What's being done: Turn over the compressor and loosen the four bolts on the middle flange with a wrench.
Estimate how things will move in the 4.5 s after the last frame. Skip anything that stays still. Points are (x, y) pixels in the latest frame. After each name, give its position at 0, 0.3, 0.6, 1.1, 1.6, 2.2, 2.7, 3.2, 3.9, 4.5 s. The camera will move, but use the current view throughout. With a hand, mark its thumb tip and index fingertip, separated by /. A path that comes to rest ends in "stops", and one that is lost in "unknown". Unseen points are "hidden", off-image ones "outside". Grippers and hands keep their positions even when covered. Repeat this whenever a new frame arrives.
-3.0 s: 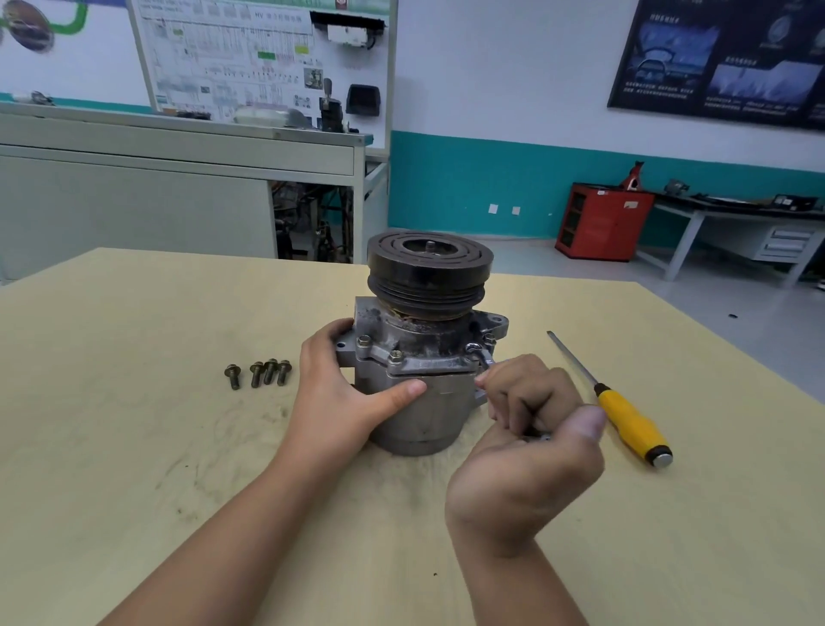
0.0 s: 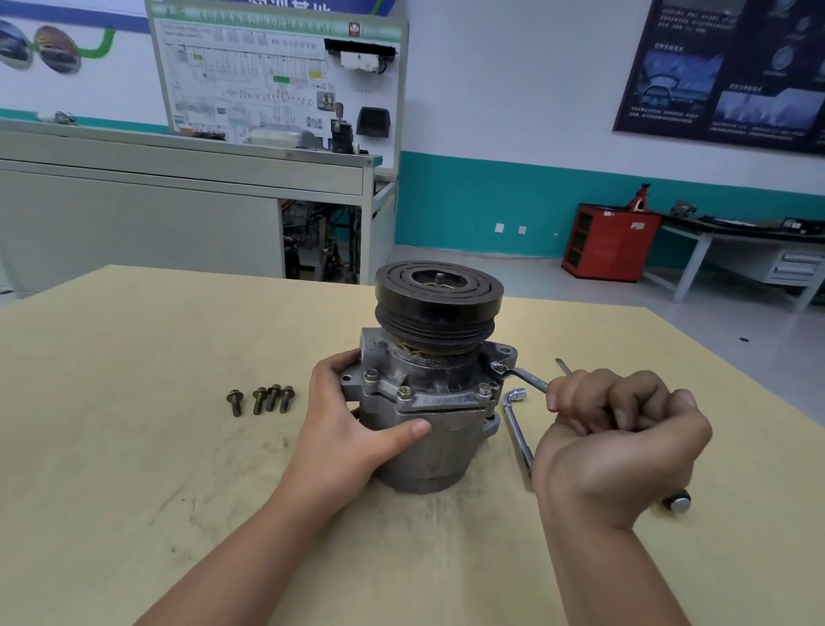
chrome offset ring wrench: hidden (550, 382) (556, 369) (561, 354) (505, 393) (464, 431) (478, 417) (482, 424) (479, 419) (538, 450)
left hand: (426, 430)/(367, 353) (434, 438)/(370, 352) (431, 431)/(370, 354) (425, 431)/(370, 353) (457, 424)/(347, 346) (457, 425)/(351, 347) (465, 429)/(375, 345) (466, 432)/(372, 352) (479, 412)/(376, 305) (477, 416)/(398, 337)

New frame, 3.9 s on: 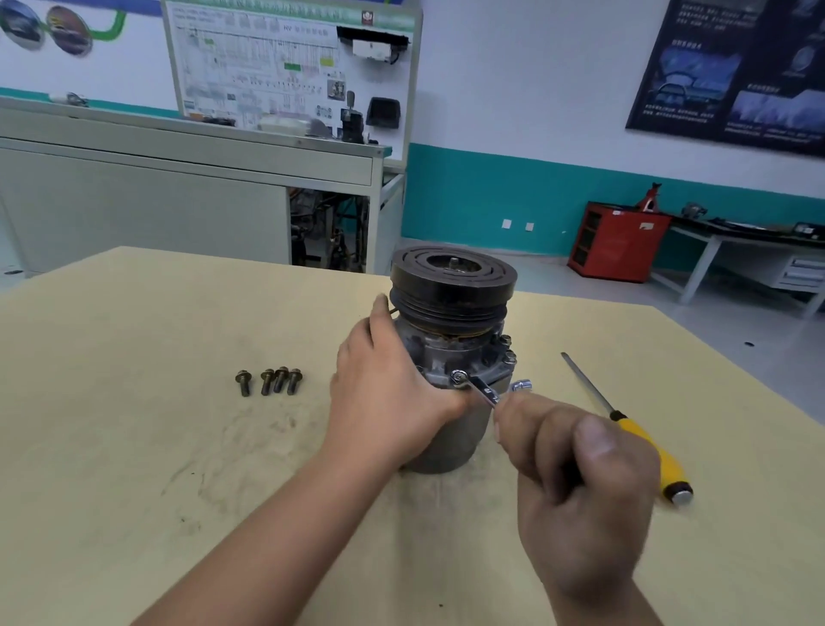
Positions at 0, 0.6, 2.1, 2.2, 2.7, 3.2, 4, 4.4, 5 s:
chrome offset ring wrench: (491, 396) (548, 430) (539, 381) (535, 378) (490, 356) (533, 343) (494, 376) (626, 438) (647, 441)
left hand: (487, 395)/(386, 289) (484, 401)/(408, 321) (492, 386)/(404, 321) (492, 388)/(406, 322) (455, 402)/(413, 317) (493, 399)/(414, 318) (489, 381)/(415, 328) (481, 383)/(413, 326) (486, 387)/(421, 334)
right hand: (552, 399)/(575, 483) (563, 413)/(526, 419) (490, 355)/(533, 383) (487, 354)/(528, 380) (455, 351)/(500, 373) (509, 330)/(550, 366) (512, 387)/(505, 368) (503, 379)/(493, 366) (504, 385)/(523, 408)

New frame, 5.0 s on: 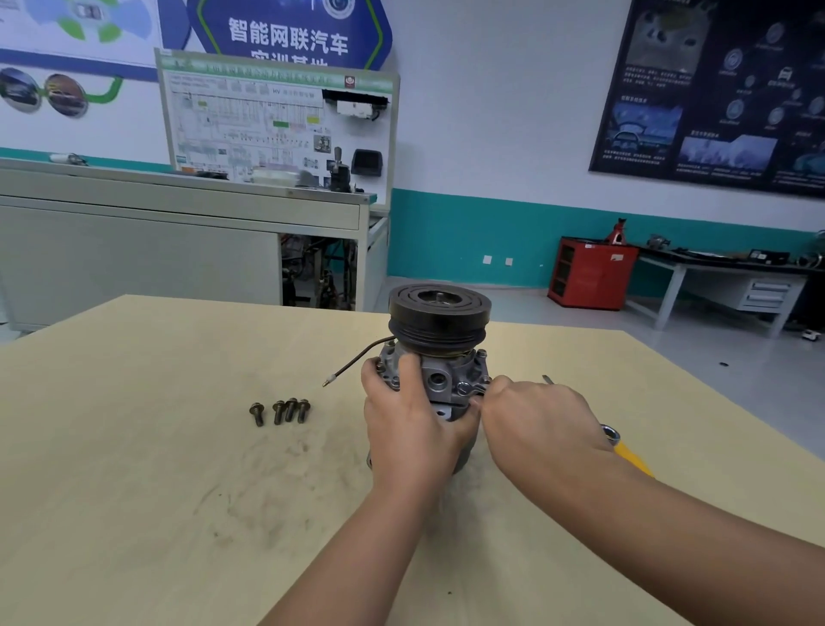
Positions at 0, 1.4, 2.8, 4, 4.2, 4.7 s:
chrome offset ring wrench: (606, 434) (485, 376) (496, 398) (531, 390) (532, 389) (537, 386)
left hand: (476, 402)/(418, 359) (474, 407)/(422, 344) (471, 431)/(393, 332) (487, 425)/(419, 337) stops
right hand: (491, 398)/(507, 414) (483, 373)/(496, 382) (523, 412)/(506, 396) (521, 406)/(548, 410) (527, 397)/(553, 406) (531, 398)/(543, 395)

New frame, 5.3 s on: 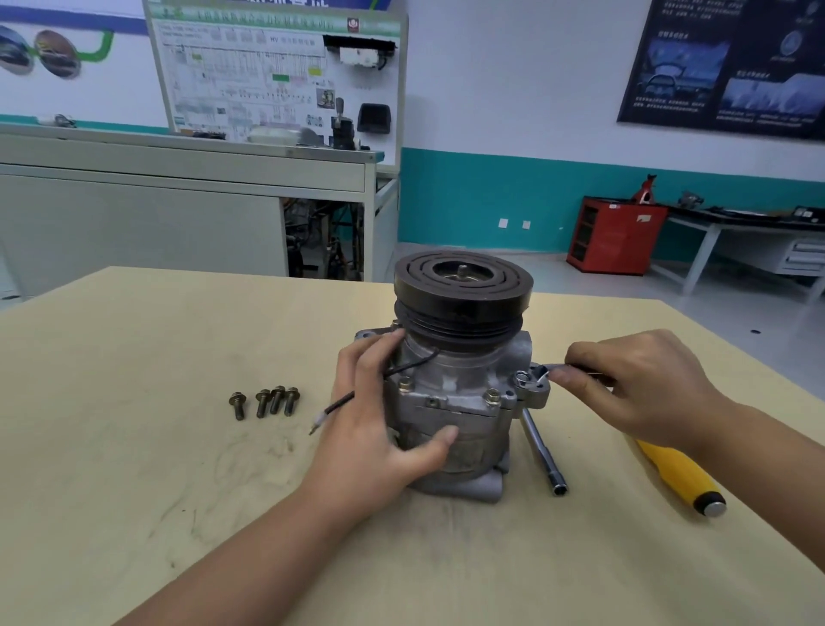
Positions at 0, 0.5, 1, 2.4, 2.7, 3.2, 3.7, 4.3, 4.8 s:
chrome offset ring wrench: (574, 373) (577, 392) (573, 375) (563, 381) (564, 373) (547, 364) (565, 322) (563, 388) (554, 399)
left hand: (458, 432)/(411, 322) (530, 441)/(431, 342) (491, 433)/(421, 331) (521, 416)/(432, 357) (517, 416)/(430, 355) (517, 415)/(431, 355) (519, 421)/(430, 349) (503, 422)/(434, 354) (515, 421)/(434, 345)
right hand: (544, 361)/(576, 386) (543, 380)/(592, 418) (527, 352)/(570, 392) (585, 389)/(623, 424) (566, 365)/(611, 397) (537, 340)/(552, 356) (557, 333)/(594, 334) (555, 386)/(637, 426) (560, 398)/(541, 419)

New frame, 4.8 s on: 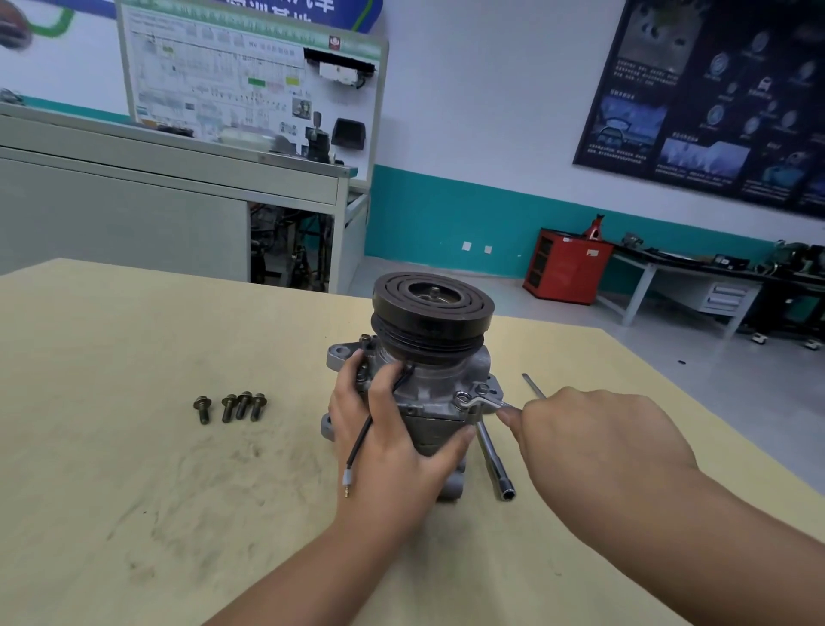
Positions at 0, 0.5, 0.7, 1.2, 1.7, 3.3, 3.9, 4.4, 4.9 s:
chrome offset ring wrench: (507, 409) (516, 425) (520, 418) (507, 369) hidden hidden (553, 391) (548, 463) (552, 425)
right hand: (512, 408)/(496, 427) (486, 449)/(528, 467) (483, 445)/(550, 446) (518, 371)/(524, 387) unknown

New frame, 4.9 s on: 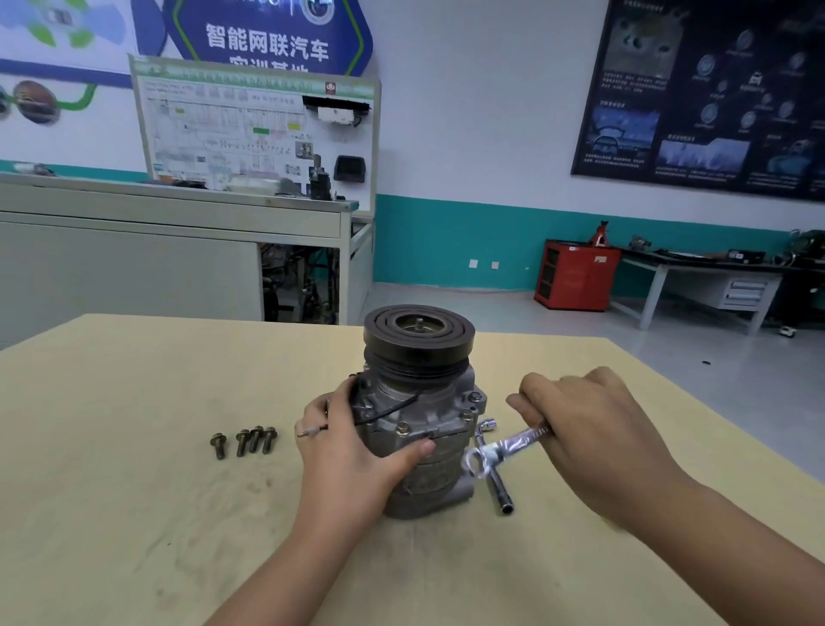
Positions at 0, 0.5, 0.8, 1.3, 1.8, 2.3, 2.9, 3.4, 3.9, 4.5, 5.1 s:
chrome offset ring wrench: (527, 438) (533, 432) (534, 426) (491, 433) (468, 436) (459, 438) (478, 451) (499, 457) (527, 441) (492, 393) (504, 370)
left hand: (432, 443)/(358, 370) (431, 466)/(404, 394) (424, 483)/(337, 400) (440, 454)/(371, 368) (431, 453)/(369, 387) (428, 457)/(371, 381) (433, 460)/(387, 385) (437, 458)/(391, 391) (430, 457)/(392, 393) (424, 459)/(388, 389) (427, 473)/(380, 378)
right hand: (504, 381)/(529, 412) (542, 423)/(547, 436) (531, 423)/(536, 443) (523, 439)/(475, 398) (505, 465)/(451, 404) (492, 485)/(436, 433) (519, 477)/(499, 473) (504, 469)/(524, 481) (529, 470)/(522, 447) (494, 398)/(494, 399) (502, 362)/(501, 369)

